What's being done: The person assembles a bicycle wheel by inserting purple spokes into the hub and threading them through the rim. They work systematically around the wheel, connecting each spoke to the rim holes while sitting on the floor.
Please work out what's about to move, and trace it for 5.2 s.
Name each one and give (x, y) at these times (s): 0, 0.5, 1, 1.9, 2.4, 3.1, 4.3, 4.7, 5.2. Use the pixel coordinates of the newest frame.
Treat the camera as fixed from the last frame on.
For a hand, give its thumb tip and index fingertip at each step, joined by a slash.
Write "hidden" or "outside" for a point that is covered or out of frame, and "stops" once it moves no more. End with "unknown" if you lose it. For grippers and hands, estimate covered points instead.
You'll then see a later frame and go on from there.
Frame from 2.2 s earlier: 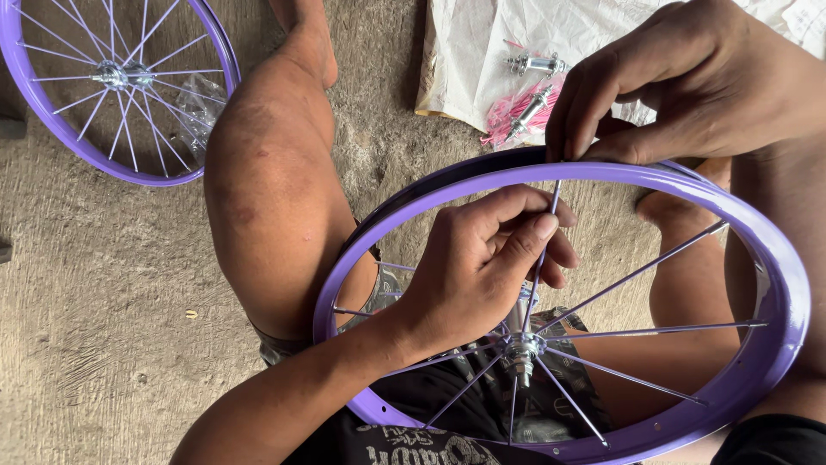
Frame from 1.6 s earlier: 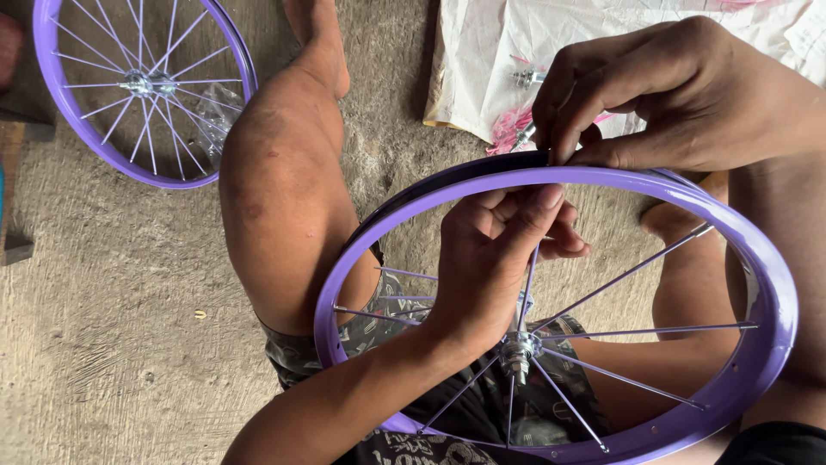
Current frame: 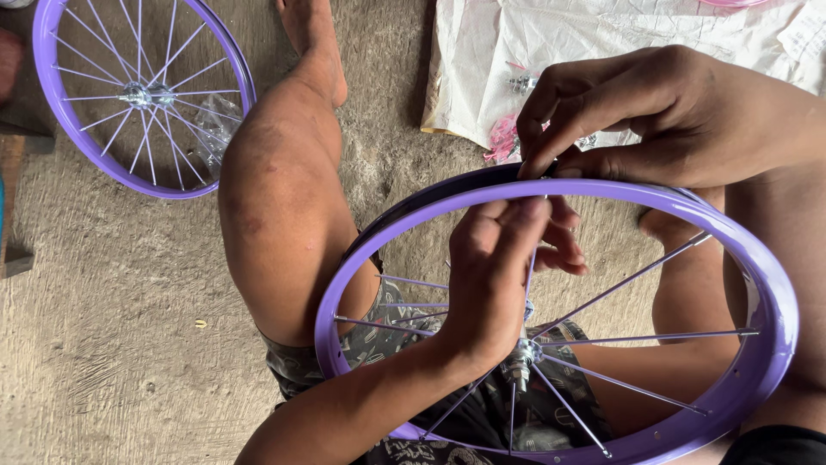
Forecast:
partly laced purple bicycle wheel: (545, 325) (544, 325) (546, 326) (546, 326) (546, 325) (547, 326) (544, 325) (530, 315) (523, 317)
left hand: (534, 203)/(565, 202) (536, 197)/(571, 210) (536, 208)/(565, 203) (533, 210)/(562, 203) (526, 202)/(565, 204) (523, 201)/(566, 216) (522, 203)/(554, 203) (477, 348)/(489, 321) (480, 328)/(480, 321)
right hand: (580, 185)/(533, 170) (581, 185)/(532, 170) (600, 175)/(535, 167) (591, 183)/(533, 169) (586, 183)/(529, 168) (584, 185)/(528, 170) (586, 159)/(533, 144) (616, 215)/(580, 153) (610, 202)/(577, 152)

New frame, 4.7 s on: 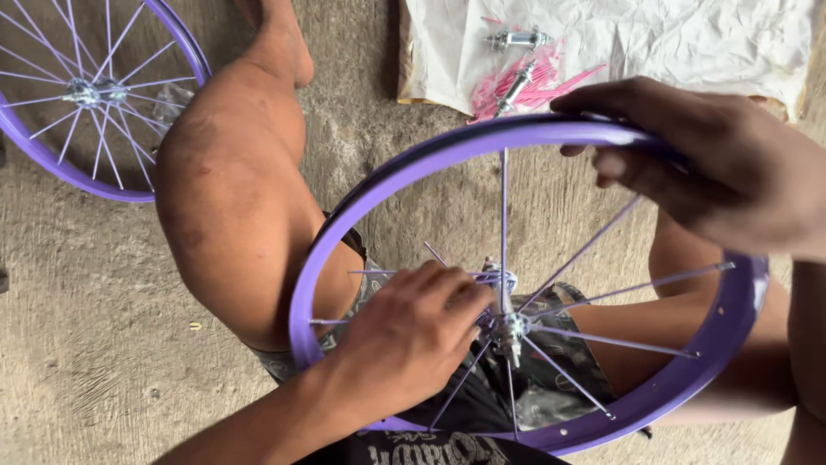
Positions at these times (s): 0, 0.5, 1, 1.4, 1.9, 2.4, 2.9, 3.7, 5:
partly laced purple bicycle wheel: (523, 291) (516, 291) (520, 297) (516, 308) (492, 313) (502, 323) (513, 318) (513, 306) (506, 308)
left hand: (472, 329)/(481, 300) (473, 307)/(473, 299) (499, 317)/(496, 286) (526, 306)/(510, 285) (507, 290)/(496, 258) (499, 312)/(492, 270) (505, 323)/(504, 278) (519, 248)/(518, 227) (504, 204)/(522, 197)
right hand: (606, 175)/(563, 110) (599, 161)/(560, 109) (618, 159)/(580, 119) (656, 176)/(626, 124) (652, 232)/(630, 210) (616, 79)/(626, 68) (557, 99)/(568, 101) (594, 27)/(584, 20) (522, 137)/(492, 119)

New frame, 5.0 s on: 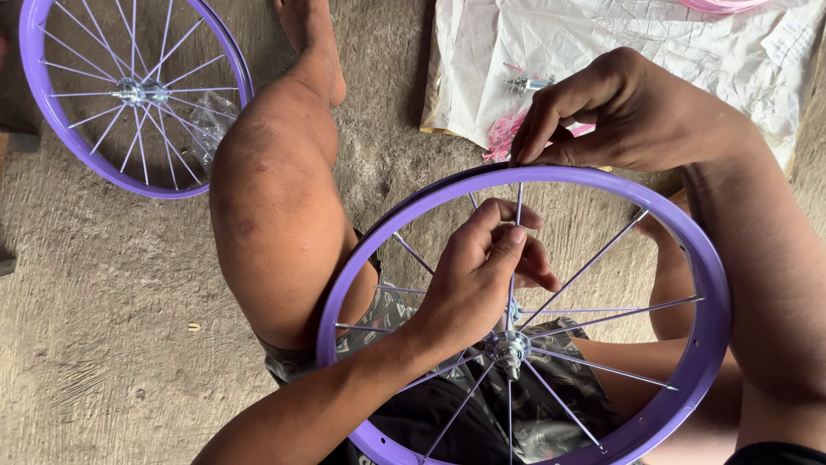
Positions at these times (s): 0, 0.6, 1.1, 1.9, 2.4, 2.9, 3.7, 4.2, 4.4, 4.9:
left hand: (522, 231)/(539, 226) (522, 232)/(540, 226) (520, 231)/(538, 221) (522, 227)/(540, 220) (520, 220)/(535, 212) (519, 187)/(534, 191) (509, 184)/(528, 194) stops

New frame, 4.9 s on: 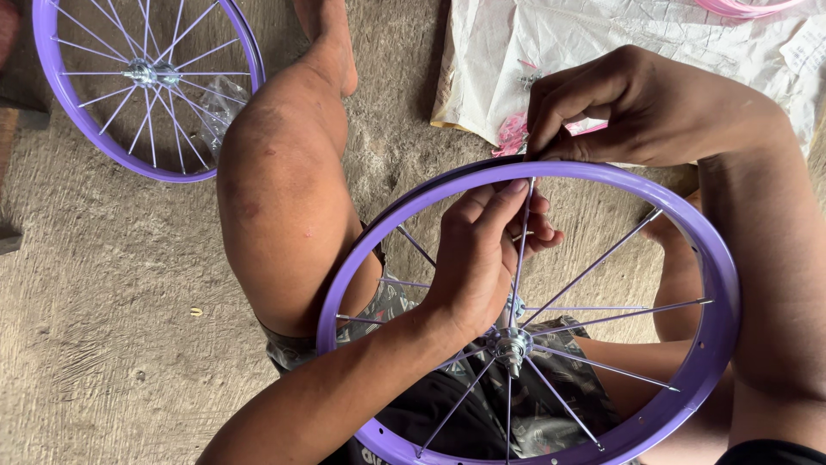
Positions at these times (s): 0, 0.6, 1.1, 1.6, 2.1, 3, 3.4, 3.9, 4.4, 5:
left hand: (518, 185)/(537, 193) (524, 181)/(541, 189) (523, 180)/(550, 188) (525, 181)/(545, 187) (517, 178)/(544, 187) (506, 183)/(537, 190) (500, 187)/(531, 191) (506, 182)/(536, 189) stops
right hand: (552, 172)/(527, 160) (548, 170)/(522, 158) (561, 172)/(522, 153) (558, 172)/(517, 149) (557, 167)/(514, 147) (550, 175)/(513, 159) (528, 158)/(487, 126) (532, 166)/(485, 127) stops

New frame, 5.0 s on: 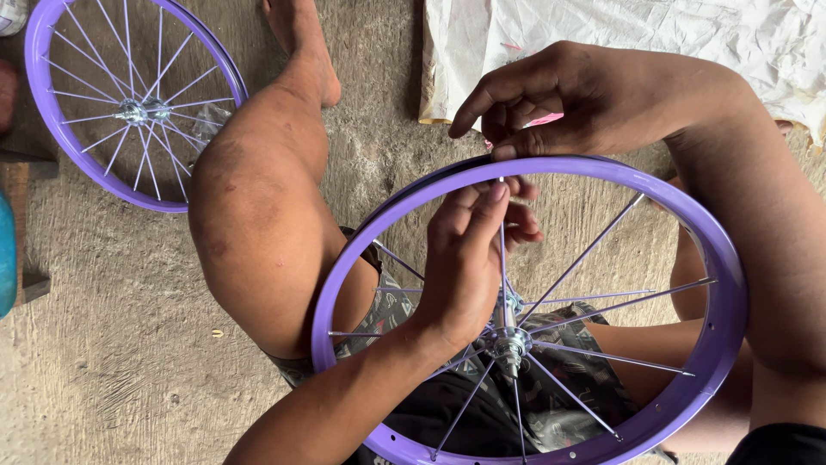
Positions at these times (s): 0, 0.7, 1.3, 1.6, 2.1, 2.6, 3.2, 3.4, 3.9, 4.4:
partly laced purple bicycle wheel: (523, 323) (523, 321) (522, 319) (540, 322) (589, 356) (564, 430) (595, 334) (530, 231) (601, 246) (632, 363)
left hand: (492, 189)/(520, 187) (489, 190)/(523, 187) (479, 190)/(513, 171) (453, 361)/(464, 304) (378, 263)/(428, 293) (301, 302)/(375, 296) (565, 268)/(570, 220) (492, 187)/(476, 136) (597, 314)/(763, 209) outside/(790, 456)
right hand: (516, 166)/(463, 132) (518, 169)/(461, 132) (531, 150)/(490, 132) (599, 213)/(547, 170) (711, 256)/(636, 188) (616, 340)/(541, 284) outside/(623, 429) (683, 429)/(649, 367) (785, 402)/(790, 266) (749, 455)/(670, 334)

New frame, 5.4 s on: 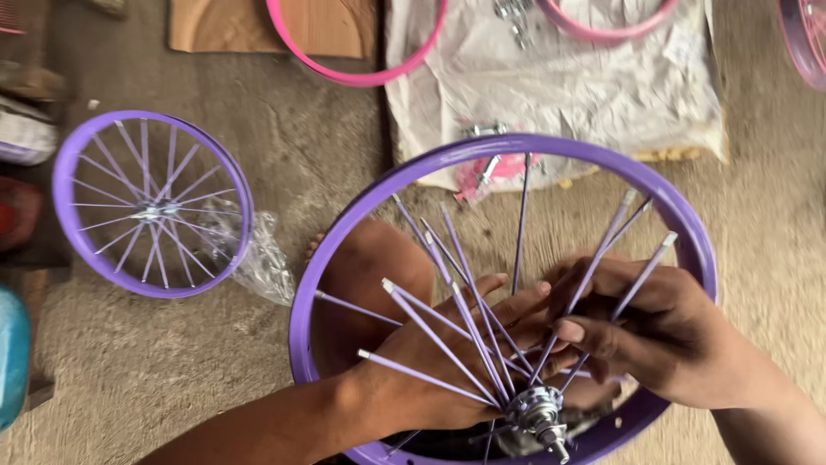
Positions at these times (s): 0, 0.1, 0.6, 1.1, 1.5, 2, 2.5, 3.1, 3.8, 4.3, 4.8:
partly laced purple bicycle wheel: (508, 329) (517, 333) (496, 311) (497, 307) (499, 322) (499, 337) (560, 364) (464, 313) (483, 314) (472, 357) (468, 354)
left hand: (521, 385)/(568, 342) (523, 415)/(570, 361) (524, 360)/(557, 316) (500, 382)/(494, 306) outside/(457, 393) (347, 274)/(352, 259) (307, 430)/(318, 416) (314, 445)/(322, 406) (363, 181)/(396, 200) (238, 409)/(307, 406) (300, 387)/(270, 392)
right hand: (575, 334)/(556, 318) (583, 346)/(564, 325) (546, 298)/(531, 278) (544, 292)/(533, 279) (662, 290)/(663, 255) (679, 353)/(653, 326) (592, 163)/(576, 146) (446, 136)/(420, 120) (631, 379)/(613, 337) (598, 249)/(585, 209) (558, 243)/(549, 205)

